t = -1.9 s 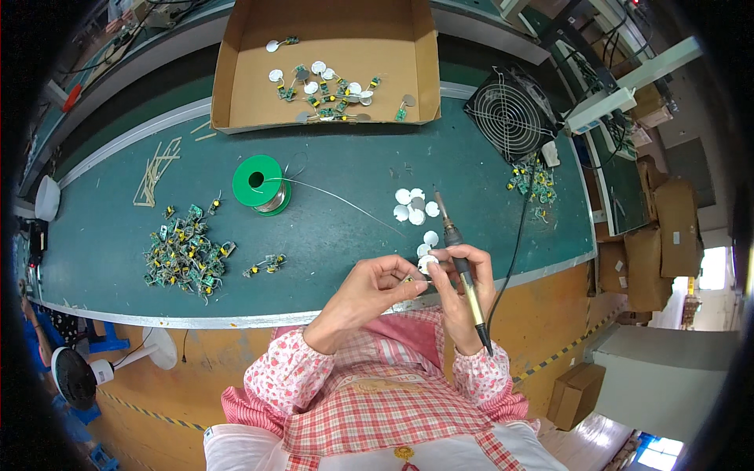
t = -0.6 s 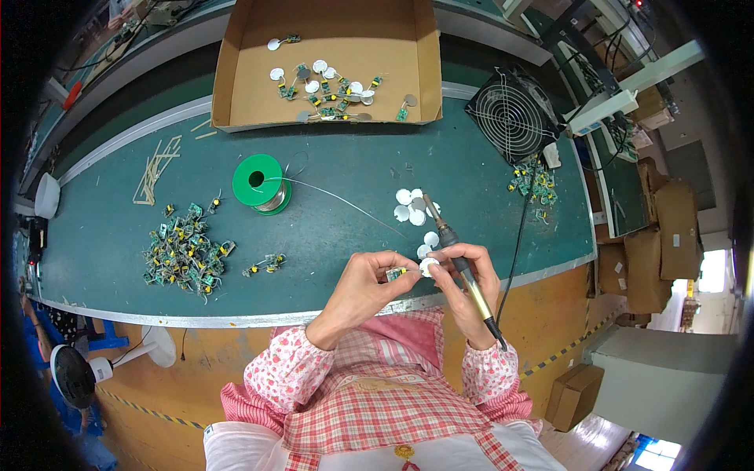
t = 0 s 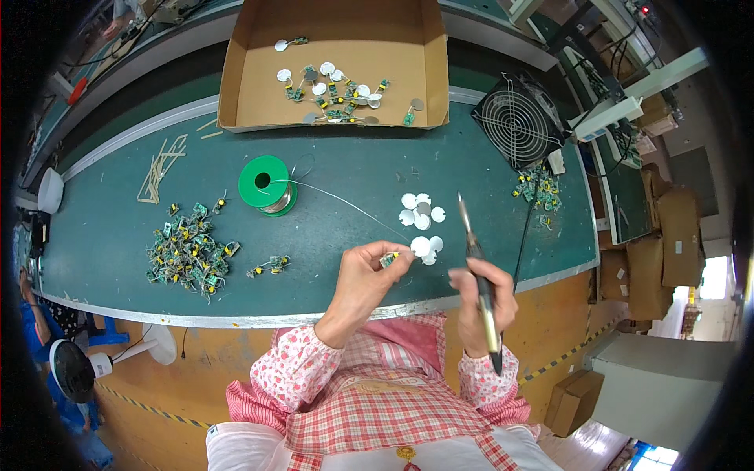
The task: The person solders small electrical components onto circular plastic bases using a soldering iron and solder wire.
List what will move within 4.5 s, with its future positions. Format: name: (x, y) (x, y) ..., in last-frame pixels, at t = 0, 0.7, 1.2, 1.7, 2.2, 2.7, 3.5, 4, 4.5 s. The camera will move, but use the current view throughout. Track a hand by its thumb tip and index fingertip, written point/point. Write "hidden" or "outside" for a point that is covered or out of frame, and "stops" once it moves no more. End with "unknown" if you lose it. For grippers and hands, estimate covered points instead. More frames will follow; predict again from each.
soldering iron: (479, 271) (466, 301) (487, 305) (502, 296) (478, 279) (456, 277) (450, 263) (458, 276) (480, 278)
circuit board with attached white disc: (403, 252) (399, 244) (399, 247) (365, 96) hidden hidden hidden hidden hidden
small green circuit board: (276, 270) (276, 270) (276, 270) (321, 279) (367, 287) (410, 293) (378, 281) (390, 277) (413, 278)
small green circuit board: (279, 260) (279, 260) (279, 260) (279, 260) (308, 252) (355, 241) stops
white round disc: (429, 257) (429, 257) (429, 257) (429, 257) (429, 257) (429, 257) (430, 259) (435, 268) (443, 271)
left hand: (411, 257)/(412, 255) (406, 246)/(407, 244) (405, 252)/(407, 252) (349, 105)/(316, 76) (309, 260)/(310, 244) (405, 297)/(407, 282) (393, 281)/(394, 276) (405, 275)/(406, 273) (425, 278)/(422, 275)
right hand: (460, 273)/(472, 260) (466, 299)/(465, 293) (488, 301)/(483, 294) (515, 292)/(502, 286) (468, 271)/(461, 261) (418, 286)/(438, 268) (432, 262)/(440, 252) (442, 275)/(445, 261) (446, 277)/(461, 265)

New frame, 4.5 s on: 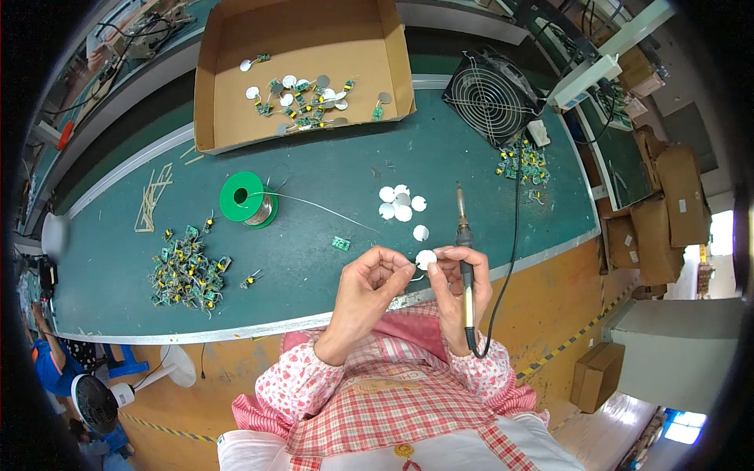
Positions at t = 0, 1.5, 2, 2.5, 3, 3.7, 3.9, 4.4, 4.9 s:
soldering iron: (467, 261) (473, 255) (449, 294) (444, 291) (462, 275) (456, 253) (453, 256) (448, 259) (445, 257)
small green circuit board: (398, 270) (380, 255) (375, 248) (373, 248) (374, 252) (393, 275) (387, 270) stops
white round disc: (425, 259) (405, 248) (398, 238) (396, 237) (396, 243) (417, 256) (416, 260) (414, 266) (412, 269)
left hand: (410, 268)/(407, 265) (394, 249)/(397, 247) (386, 239)/(388, 239) (385, 239)/(387, 239) (385, 244)/(388, 244) (413, 281)/(410, 281) (408, 271)/(406, 274) (404, 278)/(400, 278) (405, 275)/(402, 271)
right hand: (431, 265)/(445, 250) (460, 255)/(465, 232) (445, 287)/(445, 279) (441, 286)/(439, 277) (446, 267)/(448, 256) (426, 257)/(436, 244) (426, 260)/(435, 249) (424, 264)/(431, 253) (421, 267)/(428, 252)

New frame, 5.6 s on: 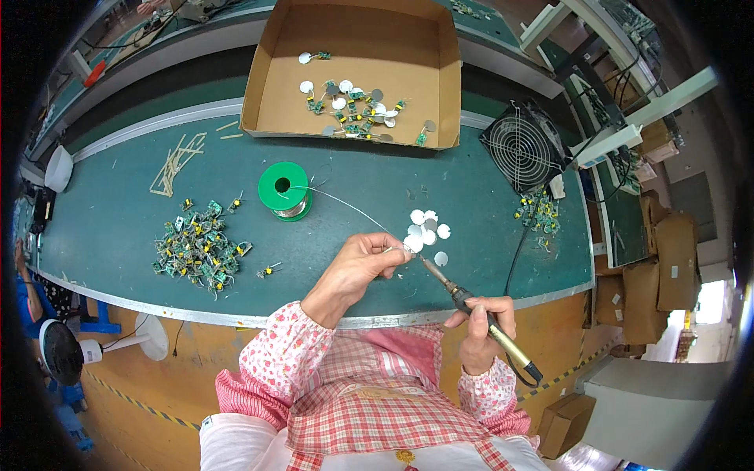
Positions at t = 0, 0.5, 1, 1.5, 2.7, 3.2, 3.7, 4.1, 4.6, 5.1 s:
soldering iron: (474, 310) (471, 308) (475, 312) (470, 310) (488, 291) (465, 287) (463, 284) (473, 292) (480, 291) (468, 294)
small green circuit board: hidden hidden hidden hidden (365, 251) (402, 271) (414, 280) (420, 284) (414, 286) (421, 301)
left hand: (408, 252)/(407, 254) (411, 257)/(411, 258) (411, 257)/(410, 258) (410, 259)/(410, 260) (364, 267)/(364, 251) (399, 267)/(408, 259) (424, 291)/(427, 277) (416, 288)/(415, 279) (418, 294)/(422, 272) (419, 305)/(429, 288)
right hand: (475, 304)/(473, 301) (470, 303)/(468, 299) (475, 306)/(473, 303) (471, 306)/(469, 302) (490, 287)/(488, 280) (441, 287)/(451, 277) (436, 285)/(449, 276) (441, 291)/(459, 282) (446, 290)/(463, 279) (436, 303)/(456, 288)

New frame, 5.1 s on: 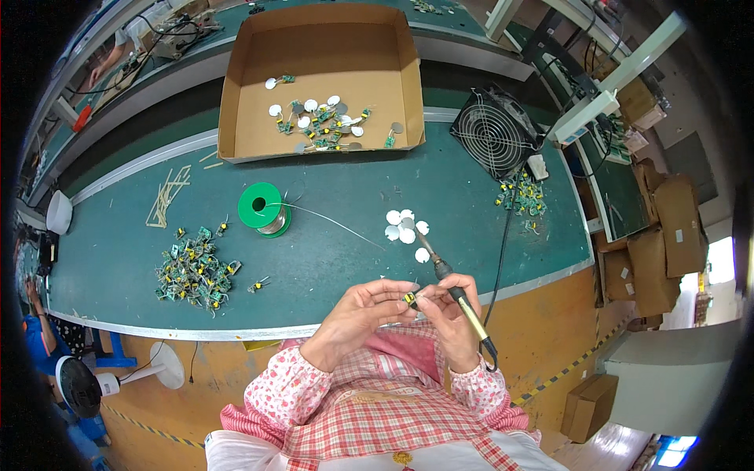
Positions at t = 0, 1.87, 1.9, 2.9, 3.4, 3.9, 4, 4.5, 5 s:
soldering iron: (452, 286) (445, 274) (444, 275) (451, 303) (447, 302) (464, 296) (457, 277) (443, 267) (446, 271)
small green circuit board: (411, 300) (387, 290) (387, 290) (369, 266) (368, 267) (365, 270) (367, 271) (382, 284) (383, 286)
white round disc: hidden (418, 282) (417, 282) (402, 255) (401, 254) (398, 257) (400, 260) (414, 274) (415, 275)
left hand: (403, 303)/(412, 285) (406, 282)/(401, 279) (406, 281)/(402, 277) (390, 255)/(392, 256) (388, 257)/(390, 257) (387, 260)/(389, 258) (388, 262)/(390, 261) (401, 283)/(400, 286) (400, 286)/(397, 285)
right hand: (420, 299)/(439, 282) (425, 279)/(425, 269) (426, 280)/(425, 270) (451, 299)/(447, 293) (446, 298)/(442, 292) (451, 290)/(453, 277) (441, 276)/(446, 262) (421, 274)/(436, 258) (422, 276)/(433, 259)

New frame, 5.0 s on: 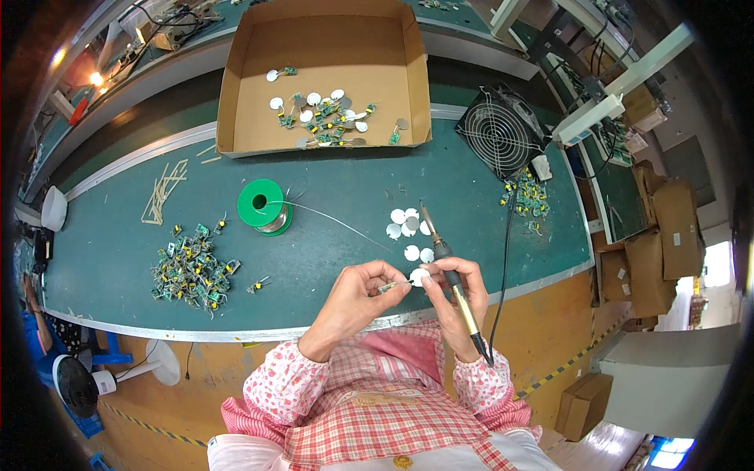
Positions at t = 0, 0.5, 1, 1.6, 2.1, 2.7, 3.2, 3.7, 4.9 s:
soldering iron: (451, 273) (448, 272) (467, 298) (450, 309) (454, 308) (622, 299) (487, 282) (446, 255) (424, 249)
small green circuit board: (386, 287) (386, 286) (369, 266) (369, 265) (367, 269) hidden hidden hidden hidden
small green circuit board: (257, 286) (257, 286) (257, 286) (257, 286) (257, 286) (257, 286) (257, 286) (259, 277) (370, 295)
white round disc: (419, 277) (418, 276) (397, 250) (399, 246) (395, 252) hidden hidden hidden hidden
left hand: (404, 288)/(401, 286) (403, 287)/(399, 282) (391, 258)/(392, 259) (392, 256)/(393, 256) (390, 263)/(390, 262) (274, 116)/(256, 90) (406, 297)/(414, 281) (264, 285)/(262, 267) (378, 291)/(380, 290)
right hand: (427, 278)/(439, 261) (424, 278)/(436, 261) (460, 289)/(464, 285) (442, 303)/(448, 297) (448, 305)/(453, 298) (616, 295)/(621, 289) (473, 278)/(478, 271) (431, 252)/(433, 244) (405, 258)/(412, 249)

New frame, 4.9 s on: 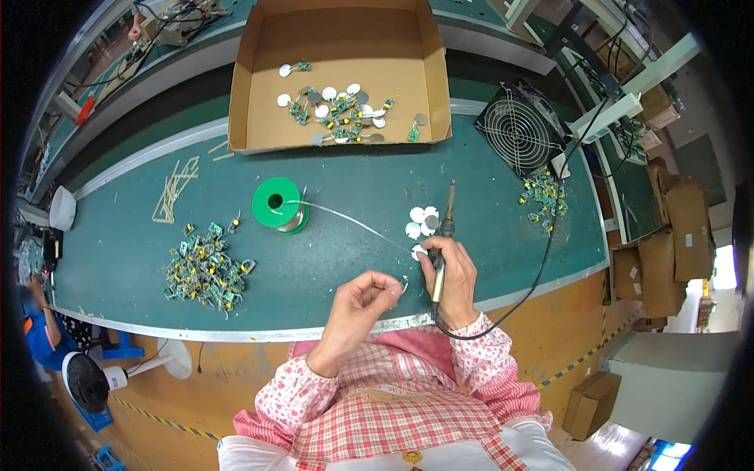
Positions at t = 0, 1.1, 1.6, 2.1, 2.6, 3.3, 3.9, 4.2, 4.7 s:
soldering iron: (443, 245) (477, 274) (479, 267) (474, 308) (466, 309) (465, 271) stops
small green circuit board: (389, 292) (412, 284) (405, 278) (394, 264) (393, 264) (394, 271) (405, 281) stops
white round disc: (418, 252) (437, 278) (431, 270) (421, 253) (421, 254) (422, 264) (437, 275) stops
left hand: (396, 288)/(398, 287) (422, 281)/(422, 276) (417, 273)/(418, 269) (407, 257)/(409, 256) (407, 258)/(410, 257) (409, 265)/(413, 266) (424, 287)/(420, 283) stops
right hand: (423, 254)/(430, 244) (440, 280)/(456, 269) (453, 273)/(463, 254) (470, 303)/(467, 294) (465, 302)/(461, 294) (445, 281)/(457, 261) (442, 275)/(454, 257) stops

